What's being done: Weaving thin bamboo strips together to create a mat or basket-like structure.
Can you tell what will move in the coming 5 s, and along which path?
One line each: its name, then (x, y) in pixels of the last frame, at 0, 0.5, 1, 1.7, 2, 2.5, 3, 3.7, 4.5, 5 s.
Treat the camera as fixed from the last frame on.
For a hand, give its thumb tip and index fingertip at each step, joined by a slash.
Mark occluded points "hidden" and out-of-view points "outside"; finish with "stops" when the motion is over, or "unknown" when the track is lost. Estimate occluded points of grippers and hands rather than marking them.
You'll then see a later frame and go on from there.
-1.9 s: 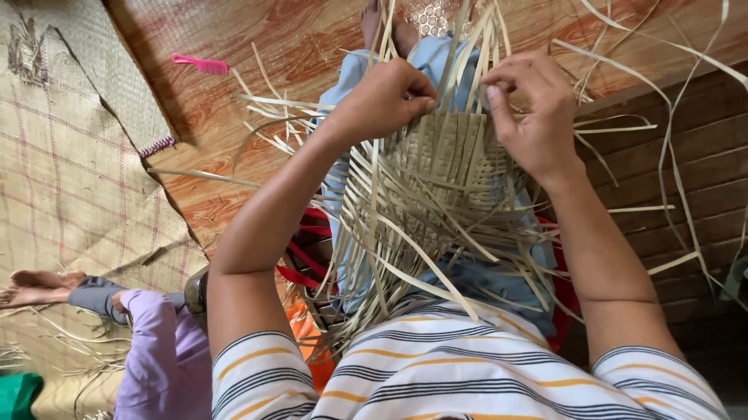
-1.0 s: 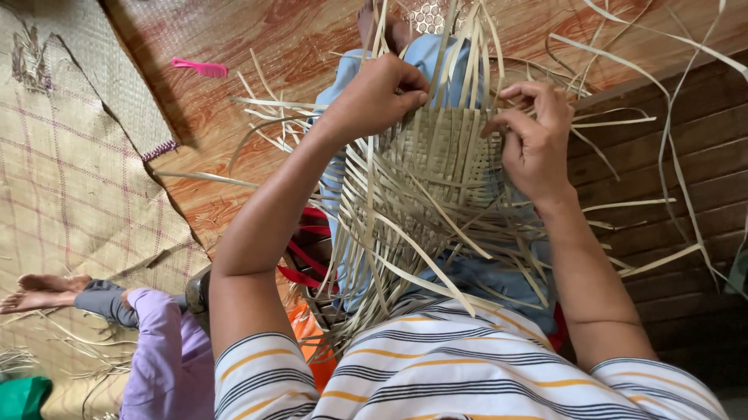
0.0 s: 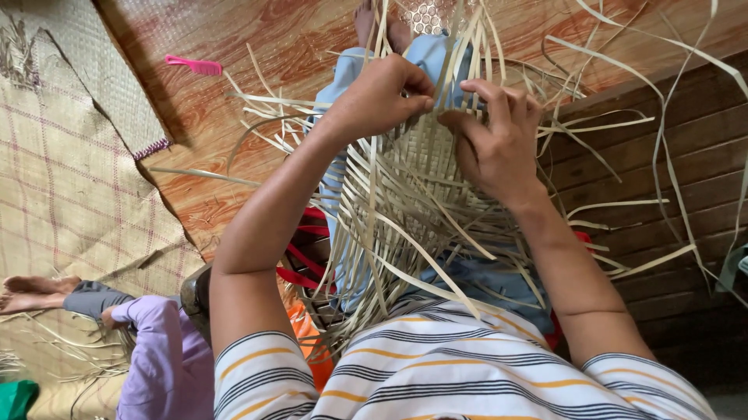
left hand: (424, 106)/(430, 99) (419, 92)/(430, 88) (351, 77)/(379, 83) (345, 95)/(390, 99) (351, 92)/(390, 96) (375, 102)/(412, 108) (401, 96)/(431, 107) (425, 94)/(438, 58) (437, 88)/(437, 85) (441, 97)/(435, 101)
right hand: (450, 120)/(446, 118) (437, 127)/(445, 124) (445, 121)/(449, 112) (440, 119)/(447, 111) (443, 120)/(450, 112) (445, 123)/(449, 110) (441, 124)/(452, 120) (437, 124)/(453, 117) (438, 125)/(451, 120) (533, 117)/(539, 123)

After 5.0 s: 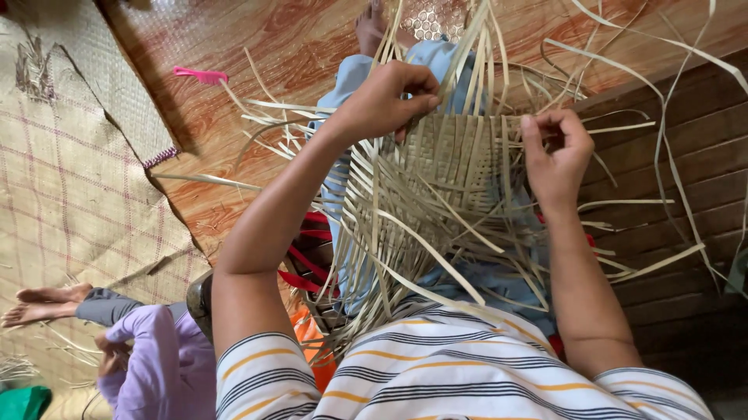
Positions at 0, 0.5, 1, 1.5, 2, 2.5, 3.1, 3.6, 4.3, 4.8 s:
partly woven bamboo strip basket: (435, 184) (437, 186) (434, 190) (433, 189) (433, 191) (430, 195) (429, 186) (420, 185) stops
left hand: (437, 105)/(431, 109) (437, 116)/(426, 125) (447, 126)/(428, 128) (442, 113)/(437, 117) (442, 122)/(431, 133) (434, 140)/(431, 142) (420, 114)/(421, 109) (422, 108)/(419, 106) (411, 110)/(419, 96) (417, 116)/(418, 106)
right hand: (528, 122)/(534, 128) (527, 116)/(535, 122) (527, 77)/(525, 81) (566, 105)/(558, 107) (568, 103)/(561, 104) (489, 159)/(498, 125) (490, 128)/(505, 104) (411, 125)/(444, 121) (441, 101)/(434, 80) (443, 82)/(443, 76)

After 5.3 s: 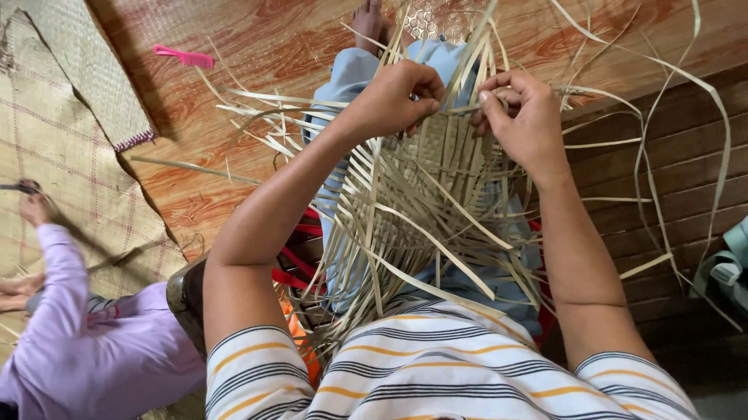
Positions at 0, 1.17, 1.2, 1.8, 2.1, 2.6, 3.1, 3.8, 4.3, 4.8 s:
left hand: (432, 111)/(436, 109) (444, 135)/(431, 111) (443, 135)/(432, 102) (441, 152)/(441, 118) (453, 146)/(434, 124) (466, 158)/(466, 144) (475, 145)/(473, 137) (478, 146)/(476, 136) (475, 147)/(476, 129) (481, 146)/(478, 142)
right hand: (484, 100)/(482, 91) (416, 165)/(415, 164) (415, 166)/(413, 164) (410, 172)/(410, 168) (412, 173)/(411, 169) (408, 187)/(404, 177) (494, 180)/(499, 157) (485, 194)/(508, 161) (495, 156)/(497, 141) (503, 155)/(505, 144)

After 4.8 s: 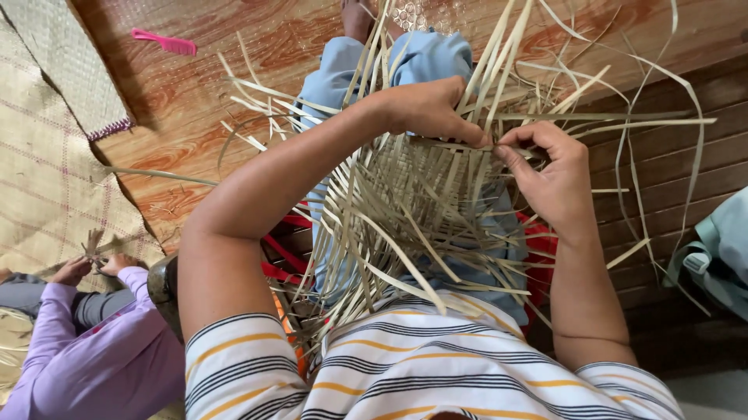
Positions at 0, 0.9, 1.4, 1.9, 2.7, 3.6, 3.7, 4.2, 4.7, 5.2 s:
left hand: (479, 147)/(476, 142) (471, 157)/(466, 148) (470, 155)/(473, 136) (482, 147)/(475, 147) (478, 150)/(476, 128) (480, 142)/(477, 126) (482, 139)/(477, 121) (470, 140)/(476, 128) (471, 140)/(481, 129) (465, 150)/(457, 135)
right hand: (501, 156)/(504, 145) (493, 160)/(495, 149) (491, 160)/(491, 148) (505, 145)/(494, 132) (484, 158)/(484, 140) (478, 162)/(488, 140) (480, 162)/(488, 139) (466, 151)/(479, 140) (484, 149)/(486, 135) (485, 138)/(490, 131)

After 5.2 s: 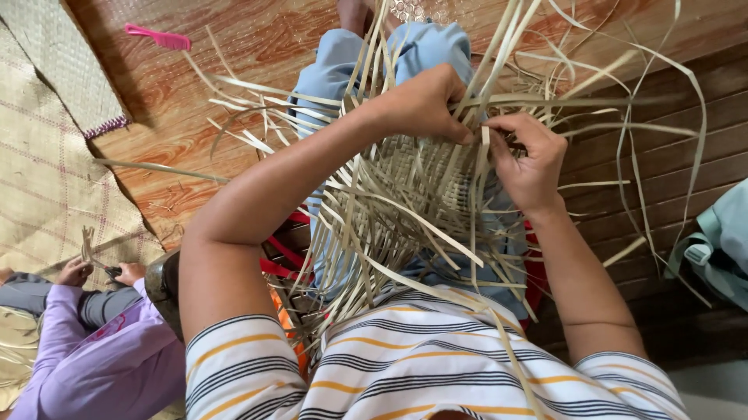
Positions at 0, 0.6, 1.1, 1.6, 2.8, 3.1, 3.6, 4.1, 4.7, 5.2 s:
left hand: (462, 145)/(453, 130) (469, 138)/(452, 136) (472, 131)/(466, 121) (492, 87)/(468, 110) (448, 130)/(451, 125) (452, 130)/(466, 126) (454, 123)/(453, 111) (438, 135)/(439, 135) (441, 135)/(443, 125) (458, 132)/(457, 131)
right hand: (482, 133)/(487, 125) (488, 129)/(486, 115) (604, 47)/(570, 71) (463, 151)/(475, 92) (471, 131)/(479, 114) (476, 129)/(475, 109) (465, 136)/(470, 111) (469, 142)/(464, 125) (469, 137)/(466, 120) (469, 135)/(469, 114)

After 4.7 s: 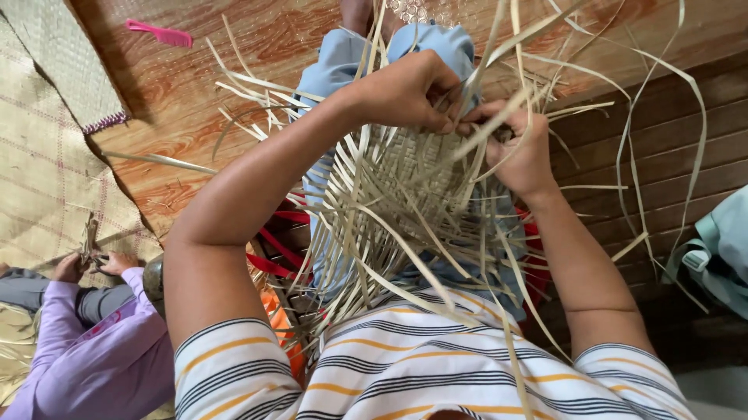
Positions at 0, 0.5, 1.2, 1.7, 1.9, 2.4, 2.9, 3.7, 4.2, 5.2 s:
left hand: (443, 133)/(445, 123) (460, 130)/(459, 130) (454, 130)/(448, 116) (435, 131)/(462, 102) (439, 132)/(449, 108) (439, 138)/(459, 107) (444, 142)/(439, 130) (437, 135)/(442, 109) (431, 135)/(434, 118) (449, 136)/(444, 144)
right hand: (471, 136)/(469, 119) (471, 134)/(472, 113) (461, 145)/(465, 119) (464, 136)/(459, 112) (461, 141)/(468, 129) (464, 164)/(460, 138) (453, 147)/(458, 131) (458, 132)/(461, 122) (445, 150)/(447, 137) (452, 145)/(453, 127)

